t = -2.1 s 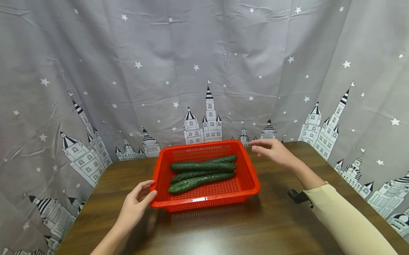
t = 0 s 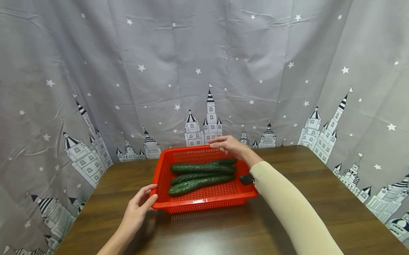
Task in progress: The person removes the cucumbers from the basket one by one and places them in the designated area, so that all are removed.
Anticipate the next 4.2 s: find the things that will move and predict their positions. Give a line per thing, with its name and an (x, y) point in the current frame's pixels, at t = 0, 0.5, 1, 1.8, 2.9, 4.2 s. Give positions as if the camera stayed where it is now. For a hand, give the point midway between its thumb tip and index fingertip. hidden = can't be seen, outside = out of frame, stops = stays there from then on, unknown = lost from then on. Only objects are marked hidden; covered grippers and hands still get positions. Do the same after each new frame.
right hand: (202, 144) (198, 152) (196, 157) (198, 163) (200, 168) (199, 170)

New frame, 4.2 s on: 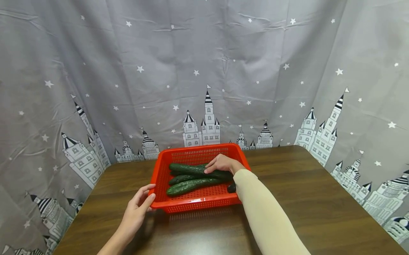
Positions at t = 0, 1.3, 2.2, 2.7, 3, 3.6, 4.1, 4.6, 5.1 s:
dark green cucumber: (201, 171) (202, 170) (205, 165) (210, 156) (215, 150) (229, 142) (244, 139) (260, 138) (275, 143)
right hand: (197, 170) (198, 169) (200, 164) (205, 155) (210, 150) (223, 142) (237, 139) (252, 138) (267, 143)

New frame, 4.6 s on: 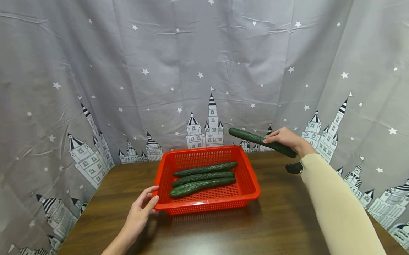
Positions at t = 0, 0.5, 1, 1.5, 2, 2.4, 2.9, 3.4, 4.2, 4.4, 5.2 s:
dark green cucumber: (263, 141) (277, 146) (288, 152) (298, 161) (303, 166) (304, 168) (305, 171) (305, 172) (307, 174) (307, 174) (303, 171)
right hand: (256, 141) (270, 146) (283, 153) (293, 161) (299, 167) (300, 169) stops

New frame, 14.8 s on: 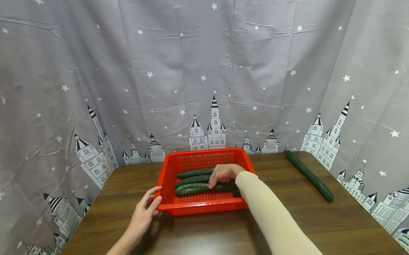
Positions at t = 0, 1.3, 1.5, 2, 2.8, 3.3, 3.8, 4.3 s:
green cucumber with a thick end: (208, 187) (208, 182) (207, 180) (208, 173) (216, 158) (228, 150) (244, 145) (259, 144)
right hand: (201, 185) (200, 182) (200, 180) (201, 171) (208, 157) (219, 149) (234, 144) (247, 143)

